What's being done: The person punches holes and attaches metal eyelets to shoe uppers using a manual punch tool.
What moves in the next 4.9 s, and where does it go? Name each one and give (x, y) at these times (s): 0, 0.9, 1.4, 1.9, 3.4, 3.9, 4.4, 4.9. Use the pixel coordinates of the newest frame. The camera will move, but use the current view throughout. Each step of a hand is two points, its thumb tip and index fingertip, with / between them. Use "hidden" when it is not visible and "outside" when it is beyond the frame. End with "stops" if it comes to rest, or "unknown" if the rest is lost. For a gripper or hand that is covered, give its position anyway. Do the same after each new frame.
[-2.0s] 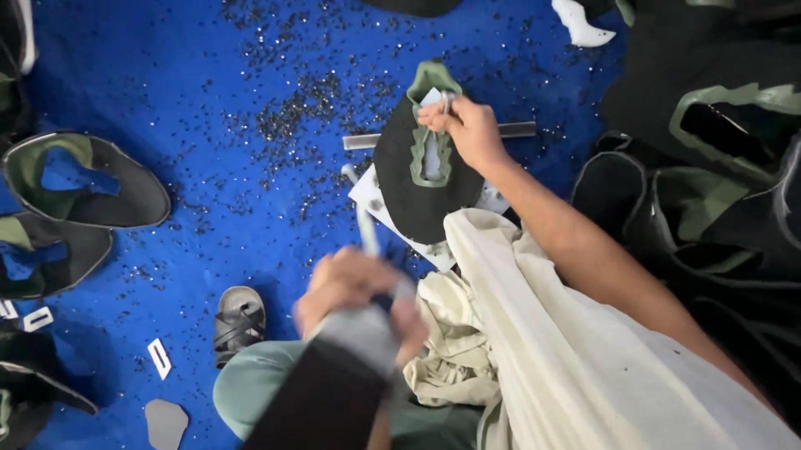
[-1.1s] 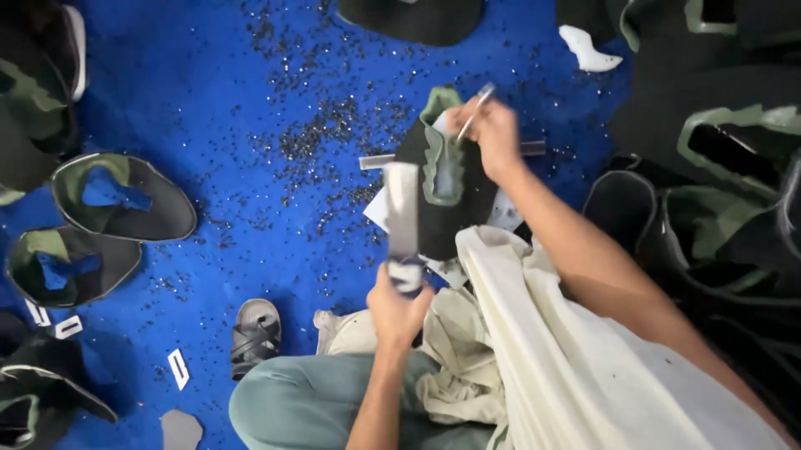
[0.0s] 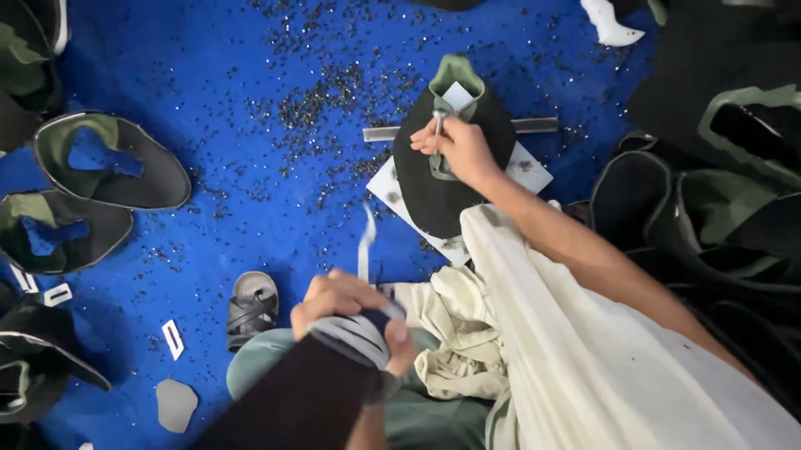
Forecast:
flat metal striking bar with wrapped handle: (307, 387) (351, 218) (363, 212) (381, 256) (396, 266) (396, 266) (396, 266) (400, 273)
small metal hole punch: (438, 129) (444, 103) (454, 93) (503, 77) (534, 123) (531, 73) (491, 189) (474, 150)
black shoe upper with green trim: (444, 4) (444, 4) (444, 4) (444, 4) (444, 4) (493, 39) (458, 153) (460, 163)
left hand: (407, 314)/(353, 303) (413, 270)/(376, 268) (410, 269)/(381, 264) (405, 305)/(379, 295) (410, 149)/(382, 109) (442, 97)/(468, 50) (462, 262)/(472, 208) (415, 315)/(377, 270)
right hand: (429, 140)/(425, 138) (437, 101)/(432, 105) (447, 88)/(438, 95) (495, 79)/(489, 79) (556, 128)/(538, 109) (515, 114)/(520, 30) (506, 197)/(482, 172) (465, 161)/(463, 164)

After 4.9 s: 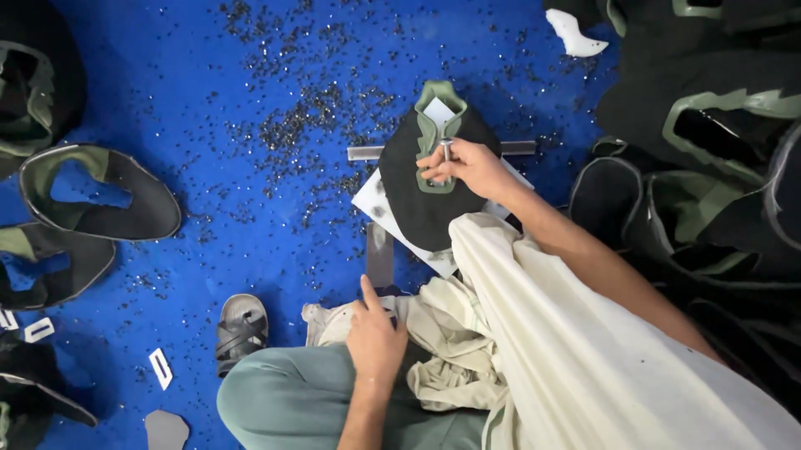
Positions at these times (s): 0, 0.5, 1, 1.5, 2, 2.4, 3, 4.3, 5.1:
flat metal striking bar with wrapped handle: (380, 281) (299, 391) (290, 274) (397, 227) (397, 212) (423, 182) (405, 205) (369, 203) (399, 193)
small metal hole punch: (447, 155) (434, 173) (446, 140) (450, 121) (455, 105) (454, 106) (452, 107) (419, 128) (409, 143)
left hand: (398, 323)/(358, 280) (406, 326)/(343, 295) (399, 307)/(368, 304) (420, 280)/(394, 275) (418, 269)/(393, 263) (412, 249)/(398, 233) (422, 255)/(394, 244) (401, 267)/(375, 260) (395, 246)/(377, 246)
right hand: (438, 166)/(437, 169) (432, 181)/(416, 170) (441, 144)/(435, 148) (445, 122)/(439, 127) (444, 113)/(442, 117) (434, 133)/(430, 132) (456, 109)/(445, 103) (414, 129)/(406, 135) (414, 135)/(403, 127)

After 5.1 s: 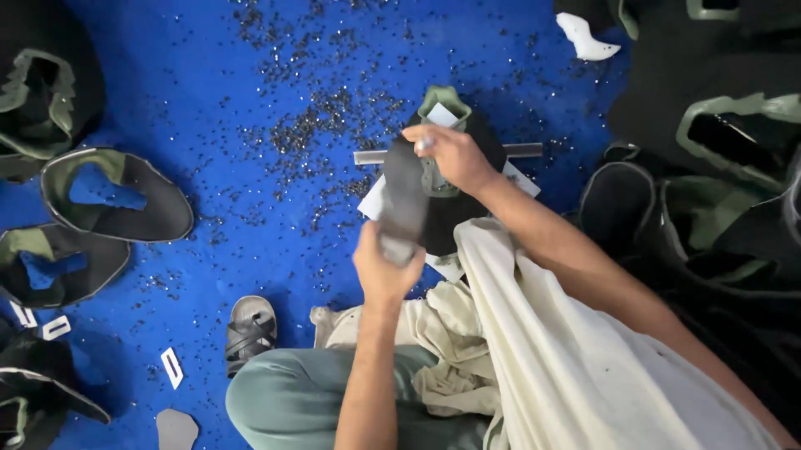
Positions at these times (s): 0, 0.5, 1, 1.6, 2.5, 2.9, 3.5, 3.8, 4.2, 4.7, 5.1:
flat metal striking bar with wrapped handle: (402, 206) (396, 250) (446, 352) (446, 352) (446, 352) (446, 352) (393, 299) (256, 318) (424, 223) hidden (311, 361)
small metal hole punch: (423, 145) (435, 115) (513, 100) (428, 130) (490, 120) (470, 203) (445, 150) (444, 156) (465, 147) (450, 161) (453, 125)
black shoe upper with green trim: (716, 129) (716, 129) (716, 129) (395, 156) (441, 104) (437, 150) (439, 166) stops
left hand: (406, 249)/(387, 248) (419, 224)/(395, 213) (409, 177)/(367, 152) (430, 220)/(463, 196) (402, 144)/(421, 127) (432, 254)/(443, 212) (404, 329)/(371, 297) (384, 346)/(314, 290) (435, 278)/(411, 265) (432, 278)/(412, 269) (411, 290)/(387, 288)
right hand: (428, 137)/(417, 129) (437, 115)/(429, 111) (502, 86)/(495, 75) (422, 149)/(424, 141) (488, 130)/(475, 93) (474, 204)/(457, 185) (438, 161)/(436, 162) (444, 164)/(431, 156) (457, 148)/(452, 148) (445, 162)/(432, 159) (447, 129)/(443, 133)

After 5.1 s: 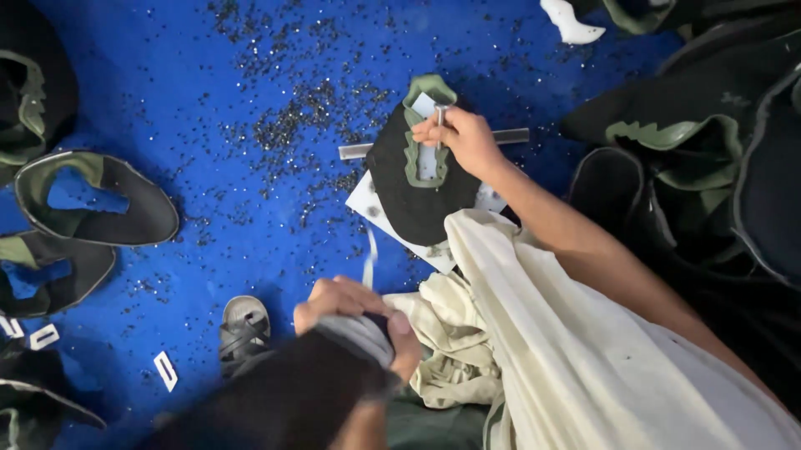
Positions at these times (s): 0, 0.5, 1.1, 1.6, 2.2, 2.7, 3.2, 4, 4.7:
flat metal striking bar with wrapped handle: (288, 394) (288, 278) (357, 222) (389, 250) (374, 314) (370, 316) (373, 317) (395, 305) (358, 291)
small metal hole punch: (441, 124) (442, 112) (443, 101) (476, 82) (435, 158) (436, 158) (441, 163) (443, 122) (412, 153)
left hand: (402, 295)/(378, 295) (405, 290)/(365, 282) (410, 280)/(378, 281) (420, 296)/(391, 283) (410, 337)/(376, 324) (409, 334)/(380, 320) (411, 340)/(380, 323) (416, 349)/(375, 318) (400, 352)/(361, 323)
right hand: (435, 128)/(431, 132) (436, 113)/(430, 116) (437, 92)/(431, 99) (459, 97)/(449, 99) (422, 165)/(413, 170) (422, 167)/(415, 171) (427, 170)/(419, 174) (436, 121)/(426, 120) (406, 164)/(397, 163)

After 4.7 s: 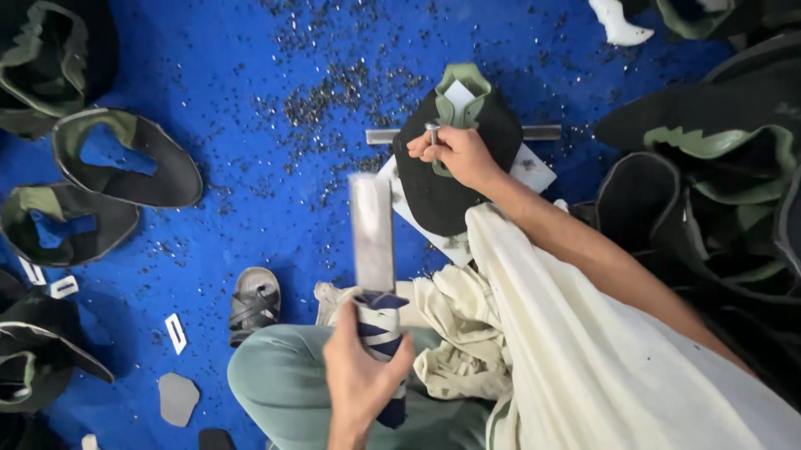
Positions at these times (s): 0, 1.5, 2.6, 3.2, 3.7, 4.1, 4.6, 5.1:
flat metal striking bar with wrapped handle: (376, 269) (350, 368) (335, 363) (398, 285) stops
small metal hole punch: (433, 138) (441, 116) (444, 81) (517, 88) (556, 96) (515, 123) (519, 89) (485, 195)
black shoe upper with green trim: hidden outside outside outside outside (438, 31) (413, 82) (445, 138)
left hand: (409, 335)/(371, 304) (414, 293)/(376, 286) (414, 253)/(390, 247) (432, 145)/(391, 140) outside (444, 104)/(413, 61) (364, 86)/(346, 63) (406, 204)/(426, 176)
right hand: (427, 148)/(417, 147) (431, 128)/(426, 126) (437, 91)/(432, 91) (515, 99)/(509, 90) (546, 92)/(541, 71) (507, 120)/(496, 105) (469, 115)/(480, 84) (498, 187)/(467, 163)

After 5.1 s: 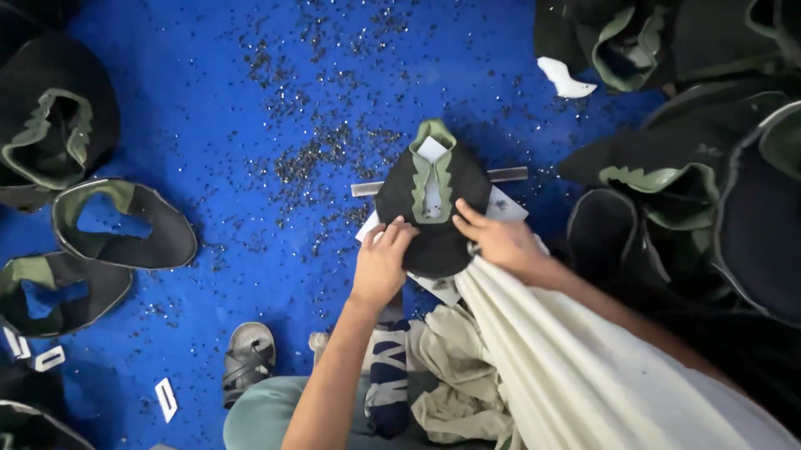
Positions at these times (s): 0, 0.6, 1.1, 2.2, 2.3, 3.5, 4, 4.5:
flat metal striking bar with wrapped handle: (389, 344) (389, 344) (383, 336) (428, 284) (424, 275) (392, 388) (385, 399) (385, 308)
small metal hole punch: (473, 249) (454, 237) (487, 191) (447, 228) (449, 224) (445, 212) (455, 173) (452, 164)
black shoe upper with green trim: (433, 200) (438, 215) stops
left hand: (399, 259)/(417, 233) (443, 315)/(440, 280) (409, 378)/(370, 332) (438, 316)/(413, 298) (431, 323)/(410, 308) (436, 321)/(406, 305) (416, 359)/(374, 354) (426, 333)/(384, 319)
right hand: (485, 242)/(455, 219) (462, 239)/(464, 236) (476, 188)/(471, 187) (450, 227)/(433, 215) (450, 222)/(438, 209) (447, 210)/(431, 202) (448, 177)/(443, 179) (447, 161)/(442, 164)

